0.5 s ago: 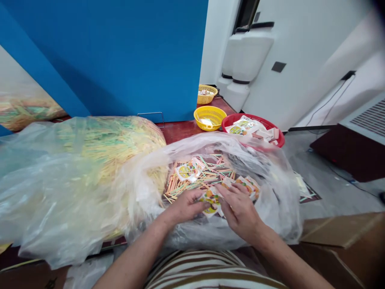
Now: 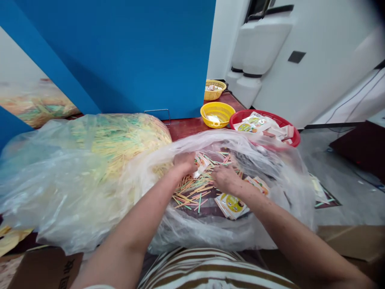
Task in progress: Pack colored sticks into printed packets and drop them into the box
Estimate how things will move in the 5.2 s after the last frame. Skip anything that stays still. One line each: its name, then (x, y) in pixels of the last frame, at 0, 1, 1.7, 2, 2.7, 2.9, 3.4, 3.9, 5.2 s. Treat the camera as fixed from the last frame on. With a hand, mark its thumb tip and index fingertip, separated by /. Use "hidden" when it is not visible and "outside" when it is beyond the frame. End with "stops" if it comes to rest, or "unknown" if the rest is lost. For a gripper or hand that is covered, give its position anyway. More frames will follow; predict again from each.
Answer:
printed packet: (200, 166) (197, 160) (197, 160) (197, 160) (197, 160) (197, 160) (197, 160) (201, 160) (191, 182)
bunch of colored sticks: hidden hidden hidden (200, 165) (183, 165) (185, 164) (201, 187) hidden (204, 159)
left hand: (197, 168)/(196, 159) (162, 188)/(162, 192) (184, 195)/(182, 196) (200, 179)/(203, 180) (188, 159)/(193, 160) (188, 159)/(190, 160) (210, 196)/(215, 193) (195, 160)/(192, 158) (194, 174)/(190, 183)
right hand: (215, 181)/(215, 179) (188, 180)/(187, 181) (206, 184)/(201, 182) (203, 174)/(202, 177) (196, 170)/(195, 177) (201, 172)/(200, 178) (204, 186)/(200, 188) unknown

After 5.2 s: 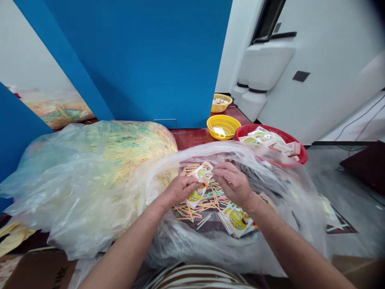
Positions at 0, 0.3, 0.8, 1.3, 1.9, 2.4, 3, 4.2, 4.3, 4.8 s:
printed packet: (196, 193) (194, 200) (196, 208) (195, 203) (198, 203) (209, 204) (231, 218) stops
printed packet: (203, 171) (203, 171) (203, 171) (203, 171) (203, 171) (203, 171) (212, 169) (187, 175) (189, 173) (185, 174)
left hand: (199, 184)/(194, 194) (198, 189)/(196, 197) (199, 199)/(205, 197) (192, 196)/(199, 188) (193, 201)/(201, 188) (209, 215)/(214, 194) (212, 180)/(207, 169) (184, 175)/(184, 163) (183, 175)/(185, 164) (211, 176)/(217, 175)
right hand: (218, 177)/(211, 176) (220, 188)/(208, 187) (214, 194)/(204, 196) (210, 181)/(200, 176) (221, 182)/(219, 178) (223, 210)/(213, 194) (233, 175)/(229, 176) unknown

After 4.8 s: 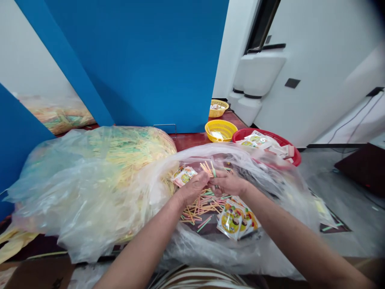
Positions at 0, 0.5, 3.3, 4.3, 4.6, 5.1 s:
printed packet: (185, 177) hidden (193, 177) (200, 183) (198, 186) (198, 193)
bunch of colored sticks: (209, 169) (185, 173) (217, 185) (215, 166) (201, 184) hidden
left hand: (211, 178)/(217, 177) (187, 165)/(190, 169) (194, 183)/(188, 177) (200, 180)/(198, 184) (196, 190)/(195, 189) (200, 187)/(193, 198)
right hand: (209, 181)/(209, 182) (208, 186)/(205, 176) (221, 186)/(220, 191) (223, 169)/(217, 167) (204, 192)/(203, 200) (217, 186)/(209, 184)

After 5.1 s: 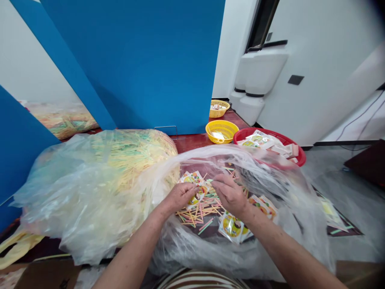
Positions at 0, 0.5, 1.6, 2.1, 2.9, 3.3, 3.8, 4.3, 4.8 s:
printed packet: (198, 195) (196, 199) (197, 197) (202, 199) (231, 223) (229, 227) stops
bunch of colored sticks: hidden hidden hidden hidden hidden hidden (204, 172) (184, 180) (201, 196)
left hand: (199, 189)/(193, 200) (196, 196)/(197, 206) (190, 195)/(196, 189) (197, 197)/(203, 190) (197, 195)/(198, 190) (188, 189)/(187, 186) (199, 181)/(203, 181) (187, 171)/(189, 174) (212, 209)/(213, 208)
right hand: (217, 188)/(208, 185) (209, 197)/(199, 181) (219, 169)/(216, 168) (227, 175)/(225, 174) (237, 205)/(234, 203) (205, 194)/(200, 194) (206, 182)/(205, 184) (208, 185)/(201, 178) (206, 197)/(203, 204)

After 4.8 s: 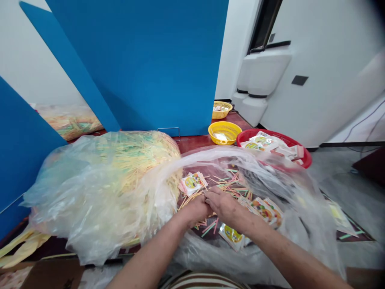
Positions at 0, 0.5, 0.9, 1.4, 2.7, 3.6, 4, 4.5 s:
printed packet: (193, 184) (200, 186) (198, 187) (200, 188) (169, 226) (201, 209) (234, 226) (234, 210)
bunch of colored sticks: (205, 197) (208, 187) (210, 177) (214, 165) hidden hidden hidden hidden
left hand: (216, 210)/(217, 210) (200, 183)/(194, 180) (193, 179)/(194, 178) (202, 179)/(198, 186) (197, 193)/(206, 195) (202, 190)/(206, 190) (209, 201)/(209, 198) (193, 192)/(192, 184)
right hand: (210, 199)/(207, 205) (222, 181)/(223, 189) (210, 176)/(211, 184) (222, 168)/(213, 165) (211, 210)/(202, 210) (219, 198)/(213, 174) (231, 216)/(226, 209) (232, 194)/(232, 197)

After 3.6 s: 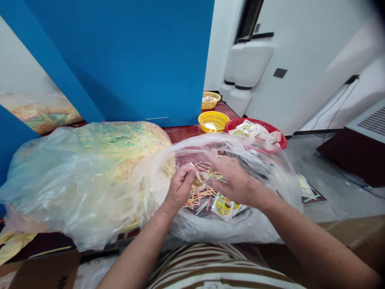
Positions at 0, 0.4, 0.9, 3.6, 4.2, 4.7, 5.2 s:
printed packet: (197, 178) (222, 198) (224, 186) stops
printed packet: (188, 172) (188, 172) (188, 172) (190, 177) (191, 179) (191, 181) (194, 179)
bunch of colored sticks: hidden hidden hidden (207, 167) (197, 168) (196, 172) hidden
left hand: (195, 173)/(198, 173) (201, 185)/(201, 183) (186, 179)/(185, 172) (190, 165)/(186, 170) (192, 168)/(189, 171) (190, 171)/(190, 173) (193, 171)/(195, 172)
right hand: (211, 177)/(205, 157) (221, 195)/(216, 190) (221, 177)/(221, 180) (209, 164)/(208, 167) (198, 168)/(198, 173) (199, 166)/(198, 169) (206, 169)/(199, 173)

